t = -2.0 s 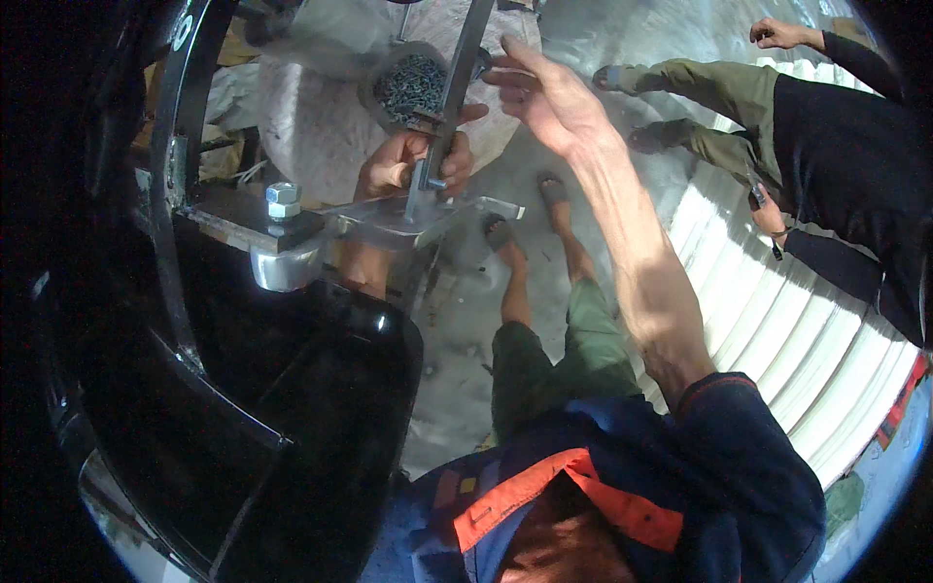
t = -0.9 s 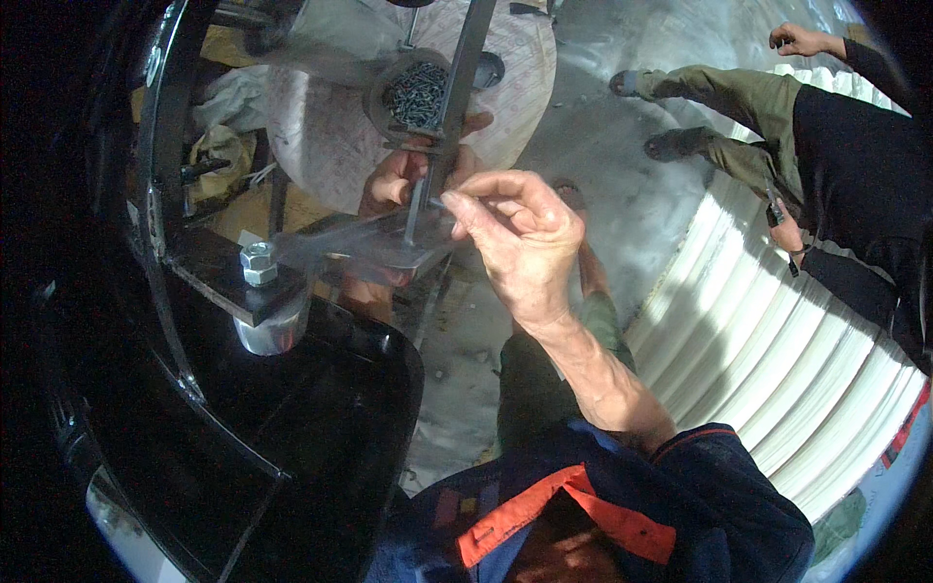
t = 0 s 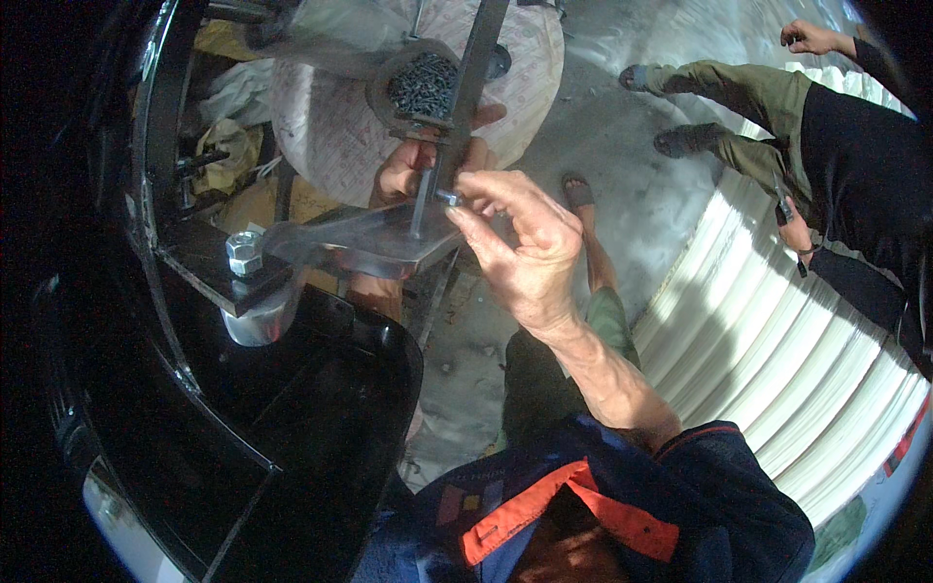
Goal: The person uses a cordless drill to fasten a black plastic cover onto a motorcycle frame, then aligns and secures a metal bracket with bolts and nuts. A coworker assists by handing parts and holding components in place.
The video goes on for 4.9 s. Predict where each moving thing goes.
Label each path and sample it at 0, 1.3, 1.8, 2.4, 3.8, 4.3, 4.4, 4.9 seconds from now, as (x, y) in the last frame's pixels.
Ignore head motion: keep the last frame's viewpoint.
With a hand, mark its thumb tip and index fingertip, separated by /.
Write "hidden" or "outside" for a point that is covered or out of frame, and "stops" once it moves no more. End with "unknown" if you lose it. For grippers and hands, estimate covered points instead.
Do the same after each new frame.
flat steel bracket bar: (474, 73) (477, 56) (479, 58) (478, 56) (480, 36) (488, 33) (493, 31) (464, 81)
small silver nut: (453, 200) (451, 199) (454, 200) (451, 188) (459, 168) stops
short silver bolt: hidden hidden hidden hidden (481, 57) (520, 36) (530, 31) (513, 27)
left hand: (431, 173)/(498, 118) (415, 165)/(497, 117) (421, 194)/(492, 129) (402, 180)/(485, 120) (384, 214)/(482, 130) (388, 193)/(478, 142) (391, 196)/(481, 151) (413, 93)/(404, 79)
right hand: (460, 213)/(465, 197) (475, 203)/(476, 193) (483, 207)/(483, 208) (458, 204)/(464, 203) (490, 64)/(472, 66) (534, 32)/(497, 16) (542, 31)/(511, 19) (527, 37)/(507, 37)

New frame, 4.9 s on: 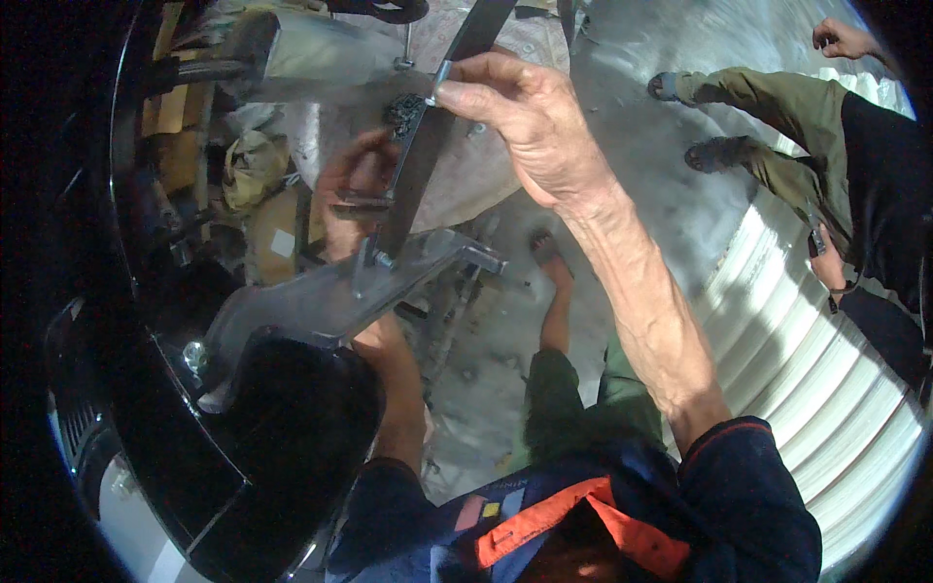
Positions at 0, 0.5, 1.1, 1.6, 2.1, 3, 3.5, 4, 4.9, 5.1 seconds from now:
flat steel bracket bar: (433, 124) (397, 164) (381, 148) (371, 153) (363, 154) (385, 177) (368, 168) (377, 175) (388, 186) (392, 186)
left hand: (375, 147)/(377, 125) (340, 89)/(334, 65) (322, 149)/(313, 117) (324, 181)/(317, 146) (320, 159)/(316, 126) (323, 248)/(323, 208) (326, 240)/(329, 200) (317, 265)/(329, 224) (415, 276)/(378, 219) (396, 277)/(366, 226)
right hand: (448, 95)/(439, 92) (390, 84)/(385, 89) (445, 53)/(472, 5) (397, 52)/outside (409, 45)/outside (407, 36)/outside (393, 10)/outside (408, 23)/outside (391, 21)/outside (415, 27)/outside

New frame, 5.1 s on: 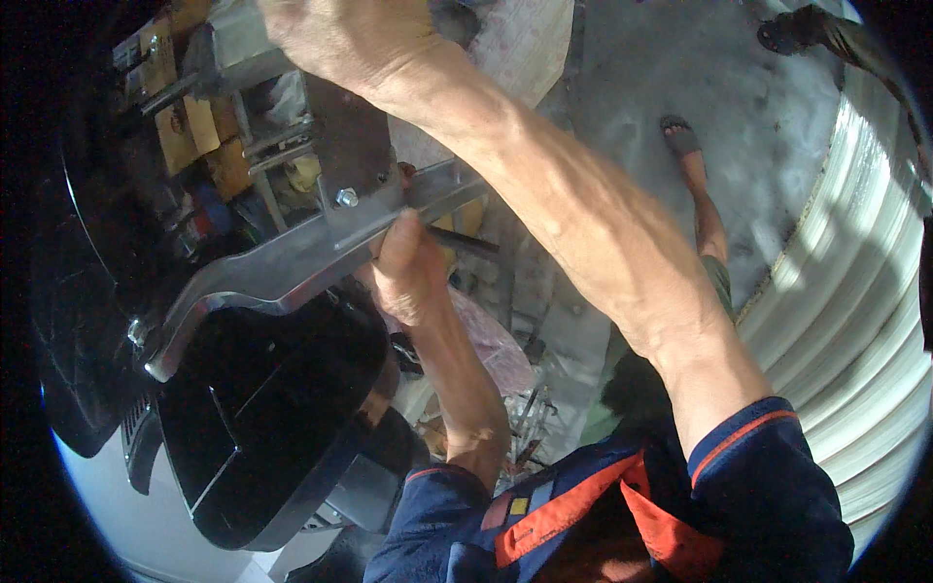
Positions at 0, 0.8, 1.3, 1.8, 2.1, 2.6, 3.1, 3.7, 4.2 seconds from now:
flat steel bracket bar: (347, 124) (343, 118) (341, 120) (341, 108) (348, 130) (363, 69) (325, 85) (339, 26) (360, 12)
left hand: (399, 218)/(366, 173) (407, 206)/(364, 159) (400, 211)/(370, 161) (402, 210)/(367, 163) (402, 221)/(365, 181) (375, 301)/(375, 187) (347, 303)/(370, 201) (360, 229)/(384, 182) (387, 188)/(391, 151)
right hand: outside outside outside outside (284, 8)/outside outside outside outside outside

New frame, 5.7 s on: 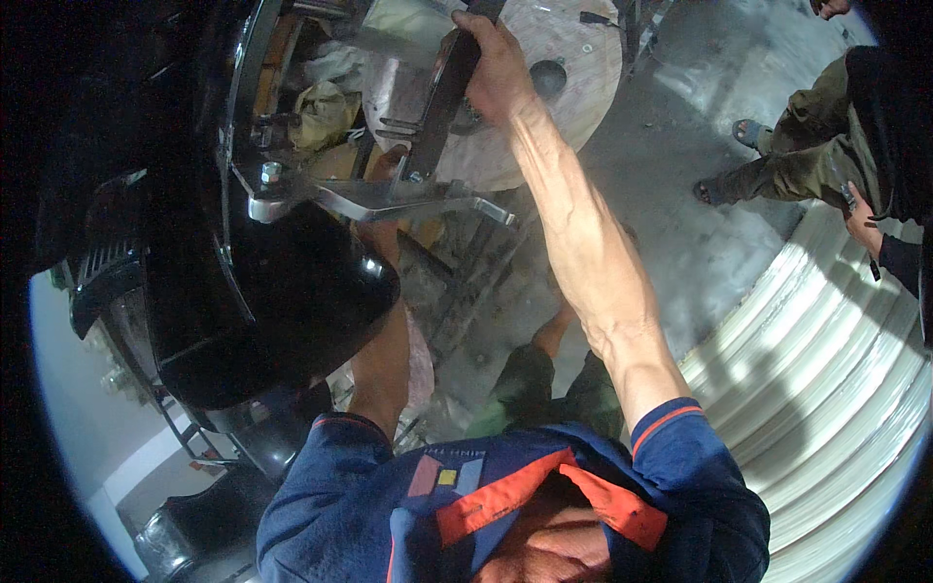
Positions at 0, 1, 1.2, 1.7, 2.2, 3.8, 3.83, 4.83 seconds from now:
flat steel bracket bar: (456, 70) (467, 54) (469, 47) (486, 19) (468, 37) (464, 54) (463, 56) (477, 51)
left hand: (366, 199)/(389, 180) (387, 206)/(398, 196) (411, 254)/(406, 252) outside outside outside outside outside
right hand: (459, 19)/(457, 21) (454, 28)/(452, 26) (456, 25)/(452, 26) (450, 27)/(445, 23) (448, 31)/(449, 27) (458, 40)/(459, 38) (462, 47)/(462, 45) (470, 55)/(463, 48)

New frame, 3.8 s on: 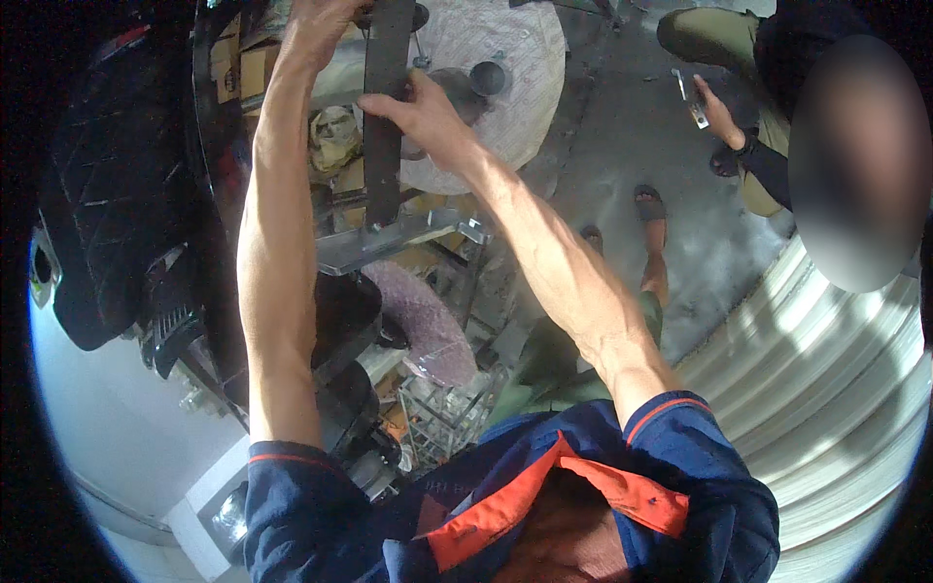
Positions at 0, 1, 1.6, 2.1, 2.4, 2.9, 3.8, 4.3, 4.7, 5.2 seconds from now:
flat steel bracket bar: (383, 99) (393, 90) (417, 90) (445, 93) (457, 92) (453, 86) (429, 121) (437, 114) (434, 105) (432, 154)
left hand: outside outside (456, 251)/(456, 239) (396, 212)/(410, 201) (411, 188)/(427, 181) (440, 196)/(442, 179) (420, 199)/(418, 196) (436, 196)/(431, 199) (401, 193)/(433, 150) (400, 224)/(463, 188)
right hand: (371, 100)/(384, 85) (382, 102)/(381, 92) (401, 87)/(403, 80) (409, 90)/(421, 80) (429, 77)/(437, 72) (419, 64)/(438, 63) (398, 81)/(417, 64) (390, 91)/(411, 77) (414, 89)/(426, 88) (449, 199)/(468, 192)

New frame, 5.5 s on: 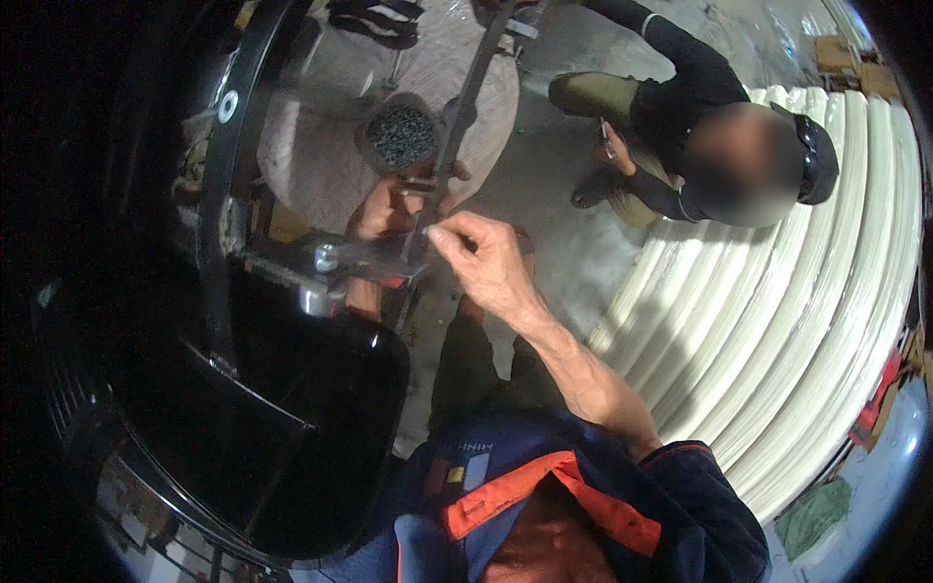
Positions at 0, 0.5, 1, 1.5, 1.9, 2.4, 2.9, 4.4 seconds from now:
flat steel bracket bar: (464, 114) (465, 107) (476, 94) (472, 90) (462, 106) (472, 94) (463, 82) (467, 108)
left hand: (416, 211)/(459, 171) (414, 201)/(453, 169) (405, 213)/(456, 179) (404, 201)/(451, 184) (398, 181)/(454, 169) (400, 171)/(456, 164) (404, 192)/(448, 161) (382, 202)/(437, 179)
right hand: (434, 235)/(438, 237) (438, 232)/(451, 243) (433, 233)/(442, 232) (430, 230)/(443, 226) (435, 221)/(439, 218) (430, 222)/(435, 228) (422, 224)/(431, 233) (520, 70)/(490, 79)

